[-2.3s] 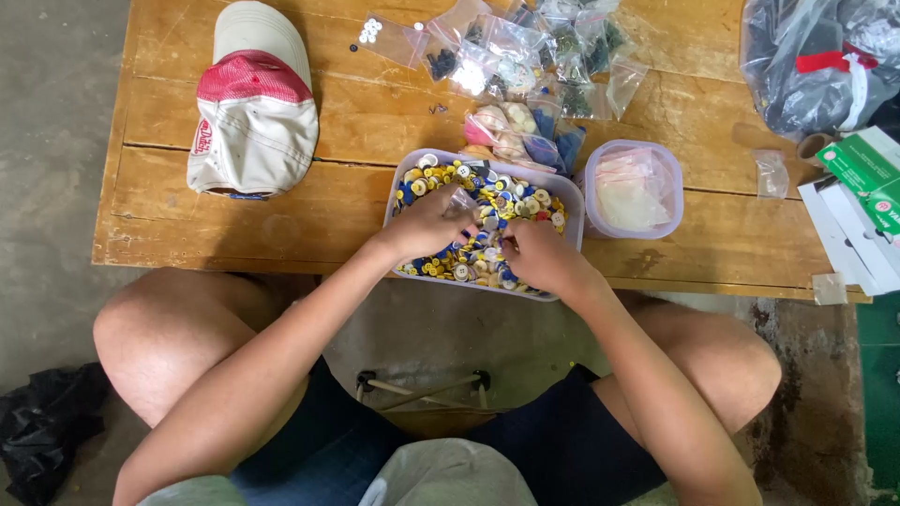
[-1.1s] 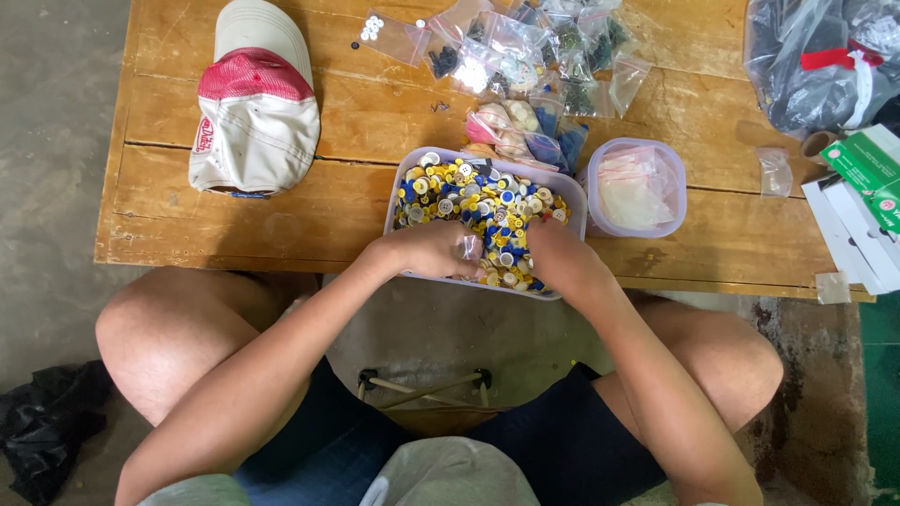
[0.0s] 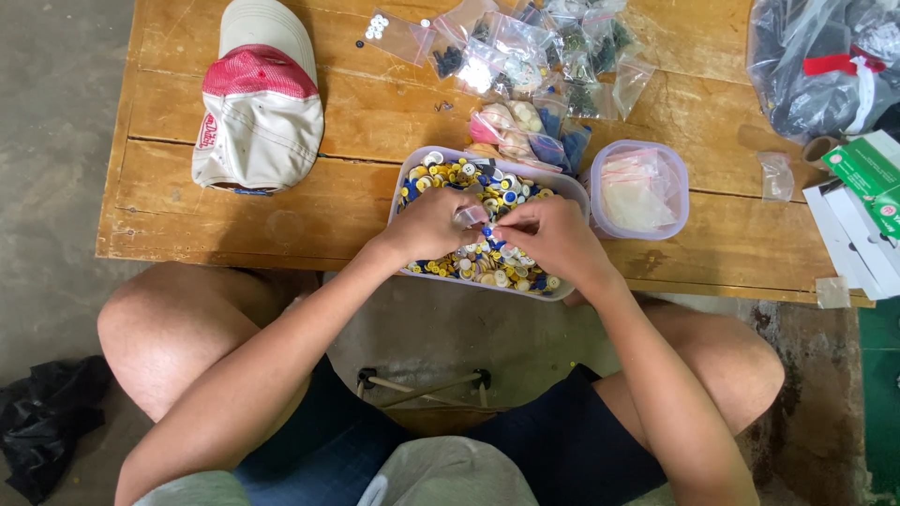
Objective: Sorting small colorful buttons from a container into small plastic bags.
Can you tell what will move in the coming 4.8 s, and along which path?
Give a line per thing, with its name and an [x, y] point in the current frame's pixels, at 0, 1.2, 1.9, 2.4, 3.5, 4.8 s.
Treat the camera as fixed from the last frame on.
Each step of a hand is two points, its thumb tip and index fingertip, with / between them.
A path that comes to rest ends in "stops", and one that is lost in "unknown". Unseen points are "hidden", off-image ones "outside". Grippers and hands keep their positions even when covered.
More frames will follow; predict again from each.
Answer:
small zip bag of cream-white buttons: [471, 216] [467, 185] [461, 176] [456, 173] [473, 201] [449, 157]
left hand: [482, 235]/[485, 220] [486, 193]/[492, 191] [492, 181]/[493, 169] [482, 180]/[487, 169] [498, 218]/[493, 202] [485, 145]/[459, 133]
right hand: [496, 233]/[494, 227] [517, 193]/[507, 174] [515, 189]/[512, 166] [515, 190]/[512, 174] [489, 205]/[477, 198] [479, 210]/[479, 205]

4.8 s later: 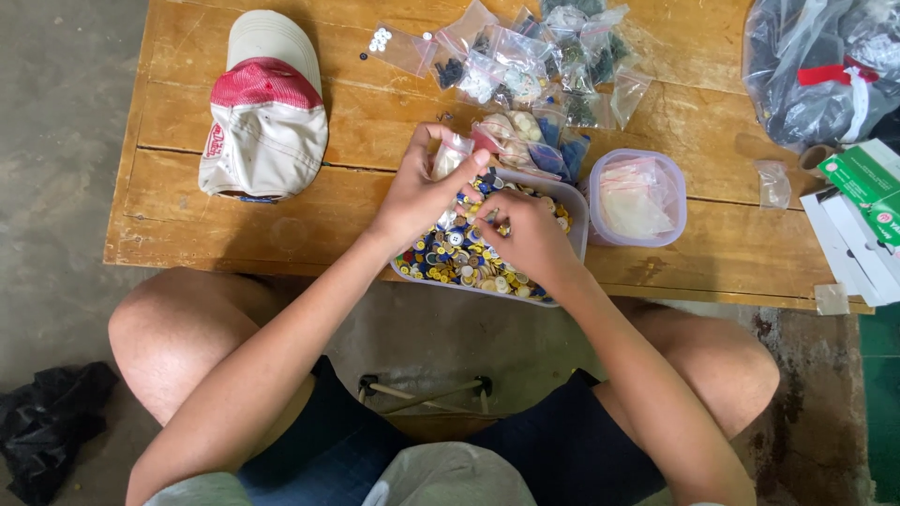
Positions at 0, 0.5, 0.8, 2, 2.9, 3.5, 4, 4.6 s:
small zip bag of cream-white buttons: [450, 166] [466, 187] [476, 196] [451, 171] [461, 174] [478, 193] [486, 206] [459, 170]
small white button: hidden [518, 179] [502, 191] hidden hidden hidden hidden hidden
left hand: [485, 155]/[460, 142] [490, 195]/[496, 182] [495, 205]/[501, 199] [480, 156]/[480, 162] [490, 178]/[481, 173] [493, 201]/[505, 177] [508, 228]/[511, 179] [474, 143]/[480, 152]
right hand: [480, 218]/[480, 213] [520, 187]/[520, 166] [510, 194]/[504, 179] [494, 275]/[491, 268] [496, 281]/[491, 278] [523, 200]/[515, 190] [521, 198]/[513, 188] [534, 216]/[532, 224]

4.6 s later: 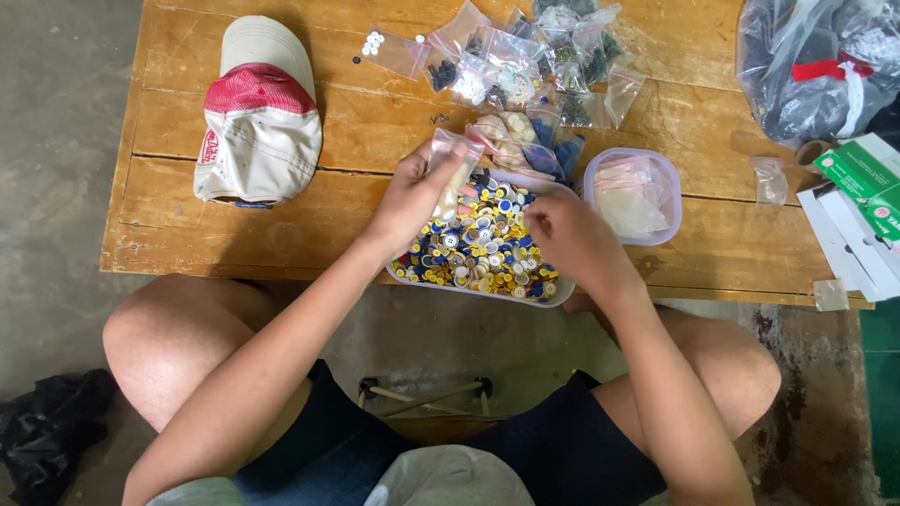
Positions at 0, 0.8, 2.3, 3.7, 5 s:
small zip bag of cream-white buttons: [451, 171] [445, 167] [449, 166] [487, 196] [545, 83]
left hand: [465, 145]/[473, 153] [471, 159]/[459, 141] [458, 157]/[454, 152] [479, 174]/[503, 167] [486, 219]/[476, 208]
right hand: [528, 216]/[526, 224] [502, 264]/[498, 260] [488, 233]/[489, 228] [518, 181]/[502, 167] [560, 71]/[555, 57]

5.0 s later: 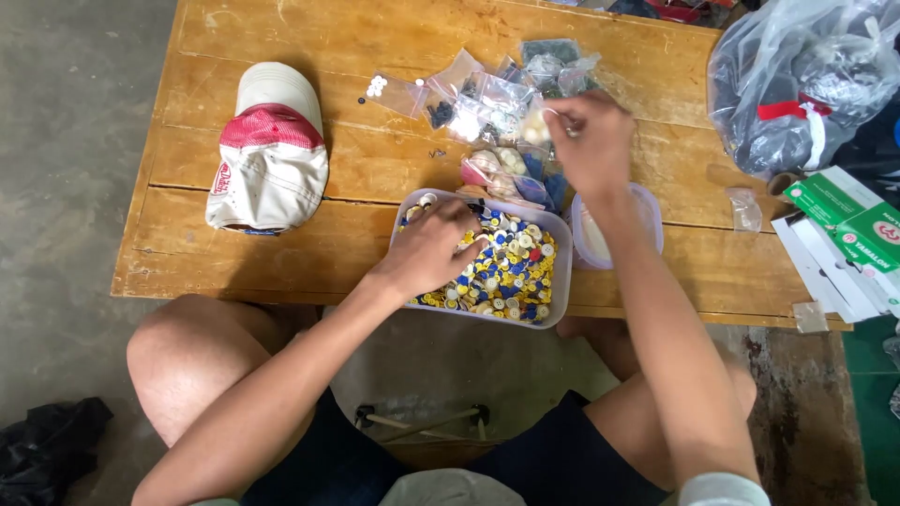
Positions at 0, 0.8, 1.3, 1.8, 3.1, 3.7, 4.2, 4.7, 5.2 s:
small zip bag of cream-white buttons: [534, 124] [509, 146] stops
small clear zip bag: hidden hidden [608, 215] [621, 203] [526, 212] [534, 215] [519, 219] [510, 223] [524, 210]
left hand: [483, 244]/[474, 235] [483, 276]/[484, 255] [491, 269]/[490, 252] [535, 220]/[537, 218] [515, 203]/[510, 205] [503, 185]/[540, 184] [527, 206]/[540, 201] [537, 201]/[533, 210] [527, 201]/[531, 215]
right hand: [547, 113]/[543, 102] [594, 239]/[606, 225] [624, 221]/[620, 220] [656, 200]/[653, 193] [581, 197]/[610, 174] [541, 202]/[536, 196] [565, 194]/[550, 196] [530, 213]/[534, 205] [538, 222]/[535, 213]

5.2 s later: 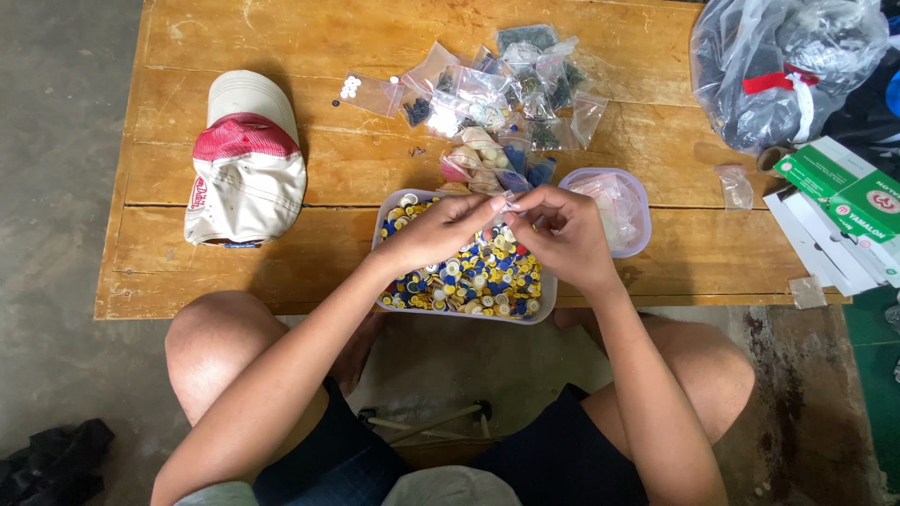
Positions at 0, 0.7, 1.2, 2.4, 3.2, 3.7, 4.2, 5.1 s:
small clear zip bag: [499, 208] [492, 205] [516, 175] [519, 178] [488, 186] [450, 205] [451, 206] [462, 216]
left hand: [500, 200]/[508, 212] [495, 214]/[497, 212] [475, 181]/[485, 180] [486, 193]/[486, 180] [476, 184]/[479, 202] [468, 205]/[445, 215] [463, 204]/[452, 208] [476, 237]/[472, 203]
right hand: [514, 220]/[511, 211] [520, 199]/[507, 195] [563, 177]/[544, 171] [568, 171]/[552, 166] [510, 211]/[502, 198] [480, 248]/[475, 234] [474, 235]/[466, 229] [485, 217]/[481, 201]

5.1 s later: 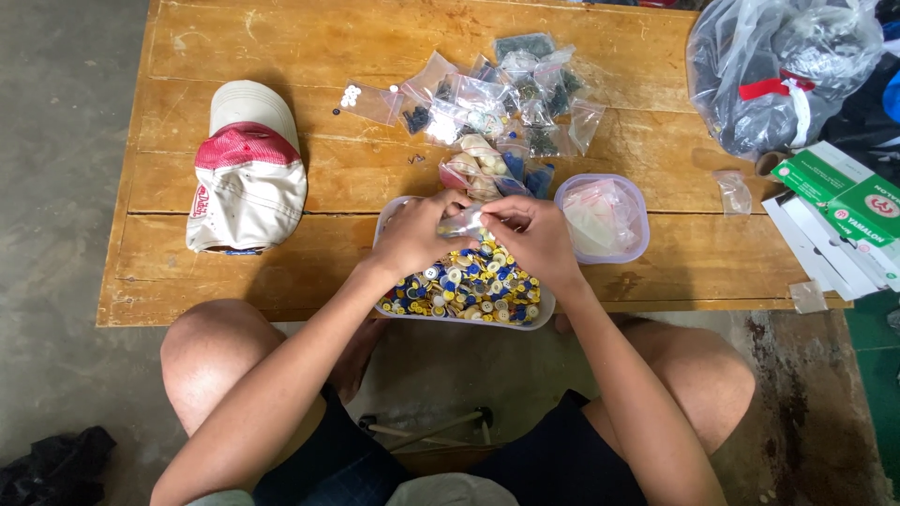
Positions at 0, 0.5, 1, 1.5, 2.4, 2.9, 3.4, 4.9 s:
small clear zip bag: [461, 222] [451, 187] [448, 183] [473, 206] [452, 194] [446, 199] [445, 282] [415, 273]
left hand: [475, 243]/[471, 209] [450, 180]/[456, 190] [448, 170]/[455, 190] [472, 227]/[472, 184] [470, 199]/[459, 193] [466, 201]/[456, 196] [466, 296]/[460, 259] [433, 274]/[430, 251]
right hand: [484, 223]/[480, 207] [492, 223]/[491, 216] [483, 231]/[483, 228] [499, 222]/[499, 211] [472, 262]/[468, 253] [435, 288]/[432, 285] [494, 258]/[492, 248] [449, 305]/[446, 289]

